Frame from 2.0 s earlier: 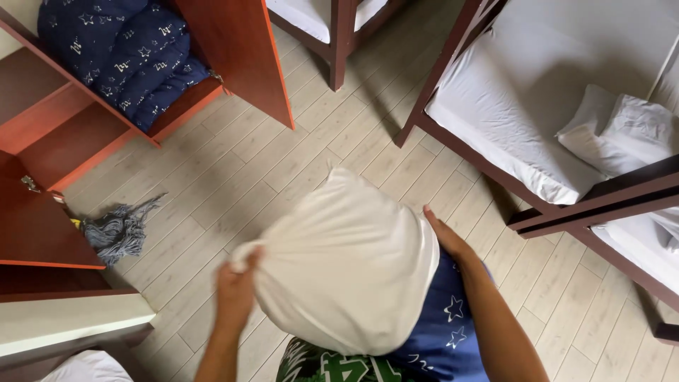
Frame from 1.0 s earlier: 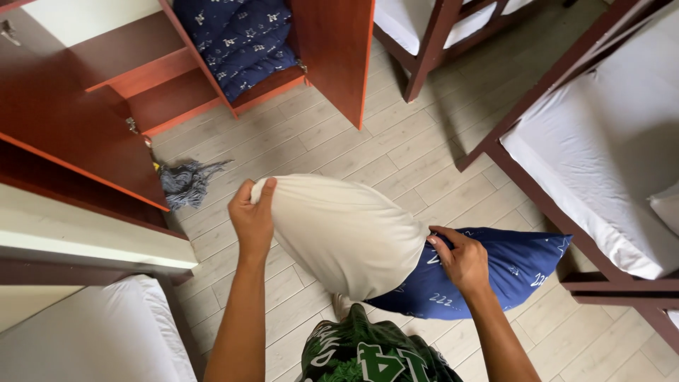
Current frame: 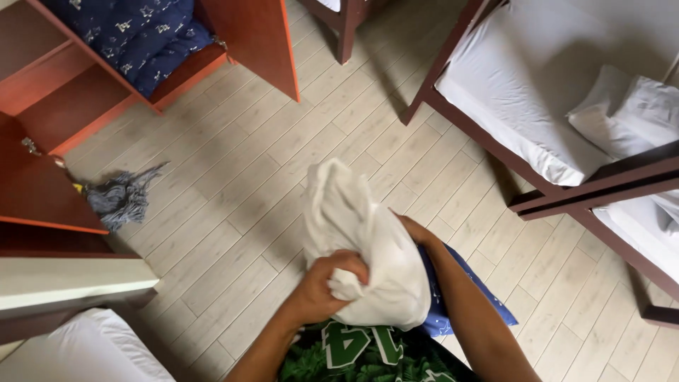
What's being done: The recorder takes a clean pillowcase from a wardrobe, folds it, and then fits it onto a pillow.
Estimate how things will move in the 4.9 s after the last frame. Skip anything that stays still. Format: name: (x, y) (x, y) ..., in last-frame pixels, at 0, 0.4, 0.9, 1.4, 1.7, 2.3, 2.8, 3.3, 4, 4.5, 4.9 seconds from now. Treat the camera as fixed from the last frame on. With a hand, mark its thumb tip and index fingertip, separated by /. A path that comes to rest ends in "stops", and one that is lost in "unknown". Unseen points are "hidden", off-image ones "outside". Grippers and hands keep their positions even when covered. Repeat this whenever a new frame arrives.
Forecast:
white pillowcase: (364, 246) (364, 256) (400, 263) (456, 265) (417, 289) (347, 251) (307, 238) (297, 216) (342, 208) (328, 208) (280, 228)
navy star-patterned pillow: (451, 292) (467, 289) (497, 329) (569, 286) (489, 276) (464, 269) (454, 279) (453, 275) (409, 266) (362, 274) (427, 236)
left hand: (368, 305)/(366, 290) (318, 282)/(312, 268) (334, 226)/(324, 218) (441, 236)/(436, 220) (449, 274)/(449, 259) (321, 238)/(314, 228) (179, 192)/(173, 200) (173, 169)/(167, 157) (325, 219)/(331, 213) (345, 223)/(336, 217) (145, 166)/(152, 189)
right hand: (390, 211)/(384, 214) (430, 212)/(433, 220) (517, 260)/(515, 266) (522, 312)/(554, 276) (461, 306)/(485, 246) (388, 265)/(383, 248) (402, 263)/(404, 240) (403, 257)/(402, 233) (398, 229)/(397, 201) (374, 246)/(371, 224) (403, 240)/(405, 207)

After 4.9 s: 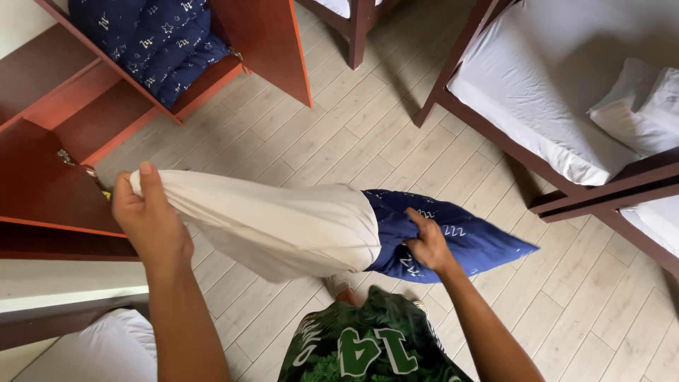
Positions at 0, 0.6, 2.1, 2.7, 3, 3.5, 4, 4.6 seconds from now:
white pillowcase: (276, 225) (338, 200) (227, 241) (251, 281) (334, 263) (366, 248) (392, 191) (423, 123)
navy star-patterned pillow: (430, 236) (436, 270) (390, 257) (417, 225) (400, 208) (425, 268) (544, 83) (519, 56)
left hand: (145, 164)/(152, 186) (307, 220)/(309, 212) (153, 247)/(143, 233) (247, 264)/(236, 257) (345, 264)/(337, 258) (377, 272)/(367, 253) unknown
right hand: (405, 241)/(407, 208) (420, 237)/(414, 213) (392, 193)/(391, 197) (463, 172)/(456, 181) (480, 206)/(467, 199) (487, 272)/(488, 252) (563, 102)/(597, 86) (435, 156)/(434, 139)

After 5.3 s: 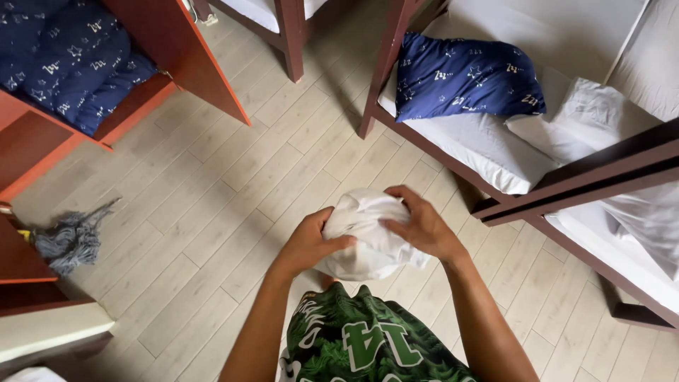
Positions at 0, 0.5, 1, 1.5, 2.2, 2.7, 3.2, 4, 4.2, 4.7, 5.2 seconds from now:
white pillowcase: (368, 233) (365, 314) (321, 348) outside outside outside outside outside outside outside outside
left hand: (351, 241)/(352, 222) (369, 319)/(366, 285) outside/(248, 352) outside outside outside outside outside outside outside outside
right hand: (377, 228)/(376, 200) (385, 280)/(379, 271) (391, 295)/(388, 284) (314, 350)/(300, 345) (301, 347)/(292, 342) outside/(295, 349) outside outside outside outside outside

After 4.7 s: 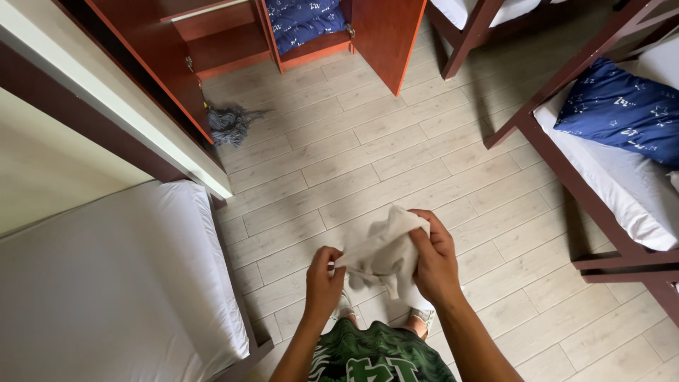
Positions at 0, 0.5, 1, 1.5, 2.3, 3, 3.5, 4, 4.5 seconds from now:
white pillowcase: (382, 253) (356, 262) (367, 262) (361, 280) (365, 277) (373, 283) (378, 278) (353, 263) (359, 272)
left hand: (346, 265)/(341, 256) (369, 258)/(371, 246) (338, 244)/(344, 244) (359, 258)/(354, 248) (354, 263)/(360, 253) (359, 273)/(364, 252) (384, 285)/(386, 256) (345, 248)/(352, 239) (348, 256)/(353, 245)
right hand: (413, 226)/(402, 216) (374, 262)/(384, 244) (394, 253)/(385, 218) (395, 264)/(385, 245) (385, 295)/(379, 265) (385, 292)/(377, 264) (383, 250)/(389, 224) (395, 266)/(393, 263) (384, 276)/(387, 262)

